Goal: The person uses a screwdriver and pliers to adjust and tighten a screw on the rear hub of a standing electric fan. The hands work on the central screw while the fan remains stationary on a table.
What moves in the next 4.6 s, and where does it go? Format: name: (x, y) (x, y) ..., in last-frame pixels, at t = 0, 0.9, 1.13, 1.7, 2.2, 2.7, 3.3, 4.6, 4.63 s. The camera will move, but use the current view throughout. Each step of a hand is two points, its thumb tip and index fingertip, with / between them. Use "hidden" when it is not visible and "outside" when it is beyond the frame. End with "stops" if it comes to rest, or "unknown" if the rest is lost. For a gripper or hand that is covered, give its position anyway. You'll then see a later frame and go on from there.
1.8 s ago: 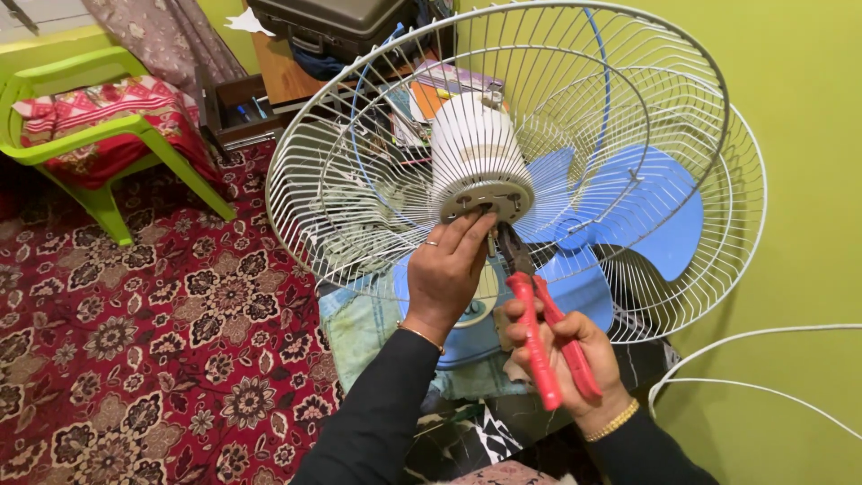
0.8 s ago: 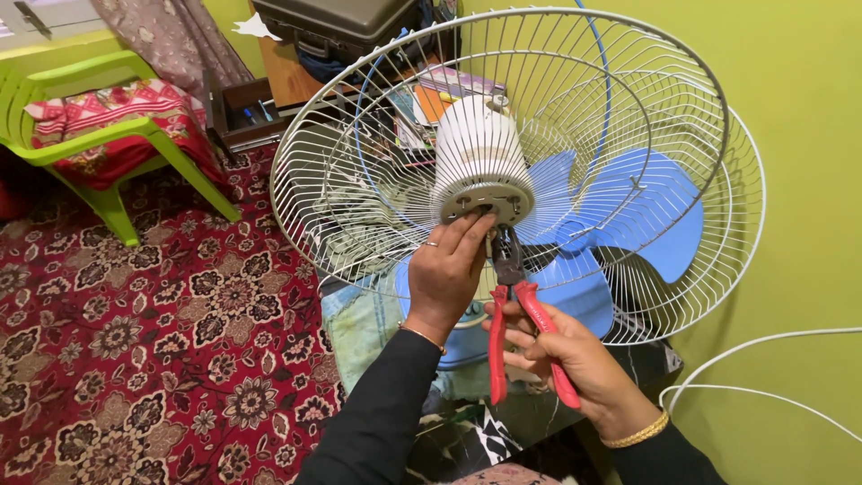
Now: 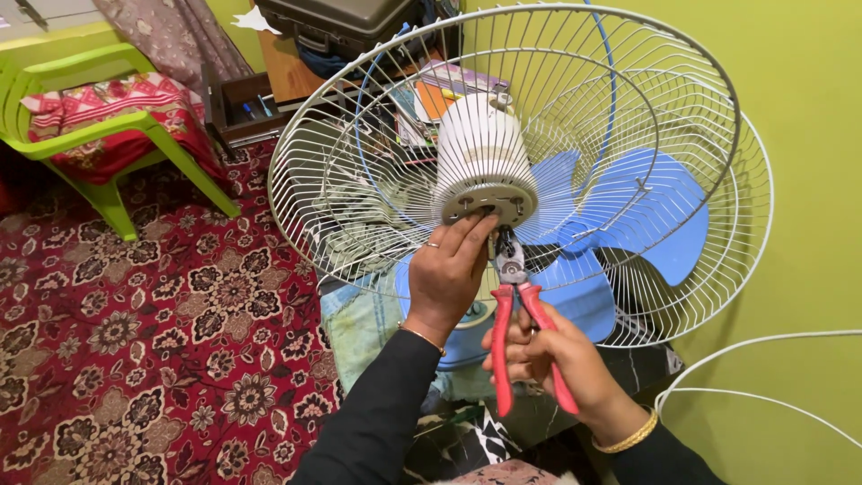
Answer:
right hand: (530, 348)/(501, 303) (523, 355)/(507, 318) (527, 352)/(501, 310) (526, 344)/(501, 305) (550, 335)/(509, 291) (518, 358)/(497, 324) (528, 346)/(503, 306) (531, 352)/(490, 299) (527, 356)/(491, 305)

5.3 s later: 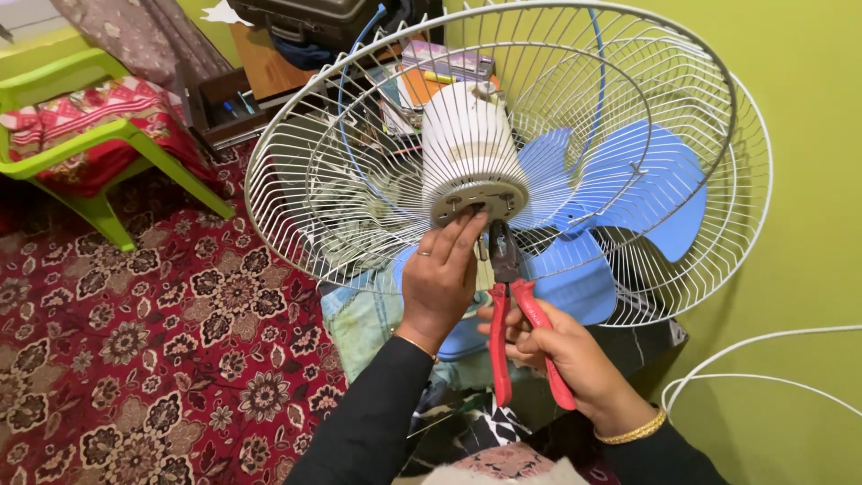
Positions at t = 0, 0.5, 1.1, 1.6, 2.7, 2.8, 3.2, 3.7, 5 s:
left hand: (468, 248)/(482, 214) (464, 251)/(477, 215) (457, 257)/(477, 220) (457, 255)/(476, 218) (448, 255)/(471, 215) (448, 255)/(470, 215) (450, 257)/(470, 216) stops
right hand: (526, 341)/(510, 322) (517, 345)/(495, 315) (518, 347)/(500, 312) (534, 342)/(513, 318) (513, 363)/(501, 309) (515, 364)/(501, 308) (510, 362)/(501, 312) (515, 369)/(498, 312) (526, 358)/(507, 329)

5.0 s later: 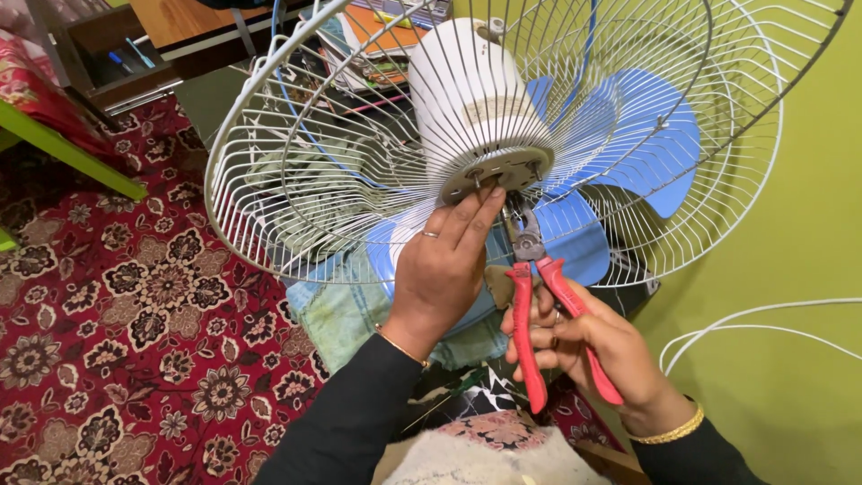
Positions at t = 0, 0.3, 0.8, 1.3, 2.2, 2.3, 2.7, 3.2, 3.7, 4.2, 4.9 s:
right hand: (562, 331)/(535, 302) (589, 315)/(557, 299) (553, 335)/(524, 290) (551, 325)/(527, 292) (560, 318)/(528, 288) (565, 315)/(526, 289) (569, 318)/(517, 279) (550, 321)/(517, 283) (549, 311)/(519, 282) (551, 302)/(520, 284) (573, 298)/(543, 282)

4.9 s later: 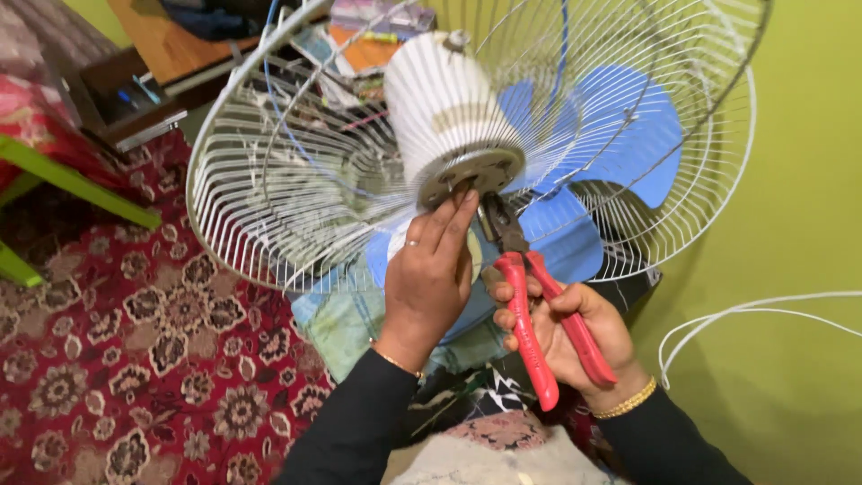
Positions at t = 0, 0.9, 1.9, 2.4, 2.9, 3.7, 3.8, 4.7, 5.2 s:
right hand: (560, 299)/(530, 285) (540, 352)/(508, 298) (540, 326)/(509, 285) (547, 337)/(507, 278) (553, 334)/(521, 296) (544, 324)/(511, 287) (544, 328)/(509, 288) (542, 320)/(505, 281) (551, 328)/(499, 275)

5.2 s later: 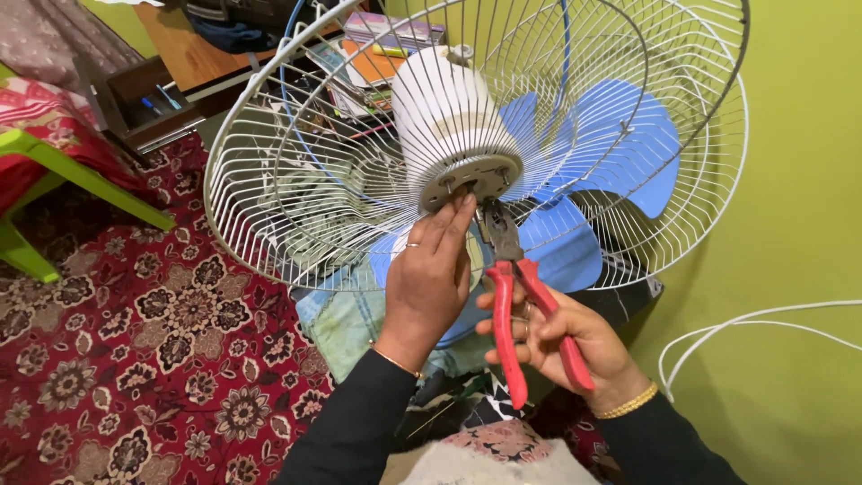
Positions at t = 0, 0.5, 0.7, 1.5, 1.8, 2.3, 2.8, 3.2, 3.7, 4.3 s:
red-handled pliers: (520, 294) (532, 335) (496, 358) (500, 348) stops
small metal nut: hidden hidden hidden hidden hidden hidden hidden (553, 293) (484, 269) (465, 247)
left hand: (460, 247)/(471, 196) (463, 242)/(473, 191) (461, 242)/(470, 191) (459, 242)/(470, 194) (457, 239)/(468, 193) (457, 235)/(465, 190) (456, 237)/(464, 190) (479, 257)/(496, 230) (473, 289)/(480, 259) (446, 263)/(453, 238)
right hand: (546, 329)/(497, 277) (533, 358)/(526, 332) (505, 372)/(495, 346) (578, 311)/(578, 303) (576, 312)/(572, 300) (571, 316)/(570, 307) (604, 305)/(601, 303) (567, 290)/(554, 290) (496, 278)/(484, 269) (476, 264)/(472, 244)

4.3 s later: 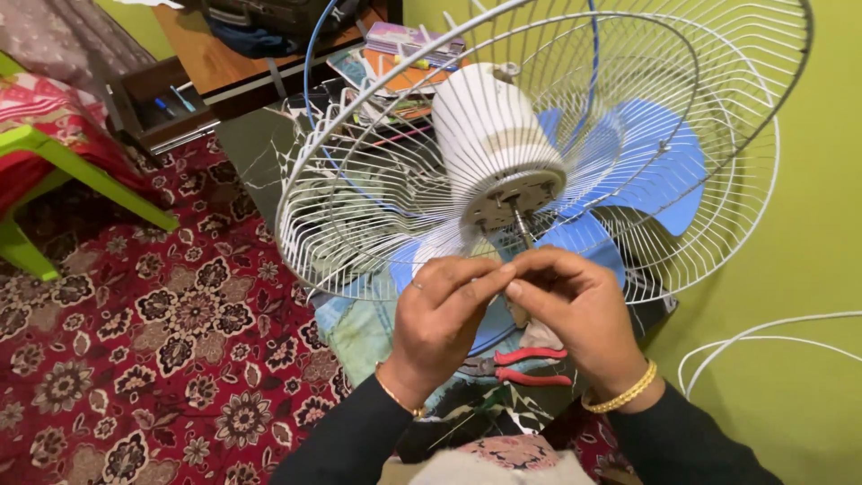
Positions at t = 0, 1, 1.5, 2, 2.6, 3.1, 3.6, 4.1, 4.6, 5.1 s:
small metal nut: (510, 275) (522, 217) stops
left hand: (492, 290)/(508, 268) (486, 246)/(506, 211) (487, 249)/(507, 214) (490, 250)/(507, 215) (487, 252)/(504, 216) (489, 252)/(505, 214) (487, 252)/(503, 214) (490, 262)/(510, 222) (491, 261)/(509, 220) (482, 255)/(501, 216)
right hand: (517, 291)/(511, 270) (524, 227)/(534, 215) (523, 225)/(533, 219) (523, 223)/(529, 219) (519, 220)/(533, 207) (526, 231)/(527, 213) (521, 225)/(533, 217) (524, 227)/(533, 217) (523, 226)/(531, 211) (518, 222)/(533, 217)

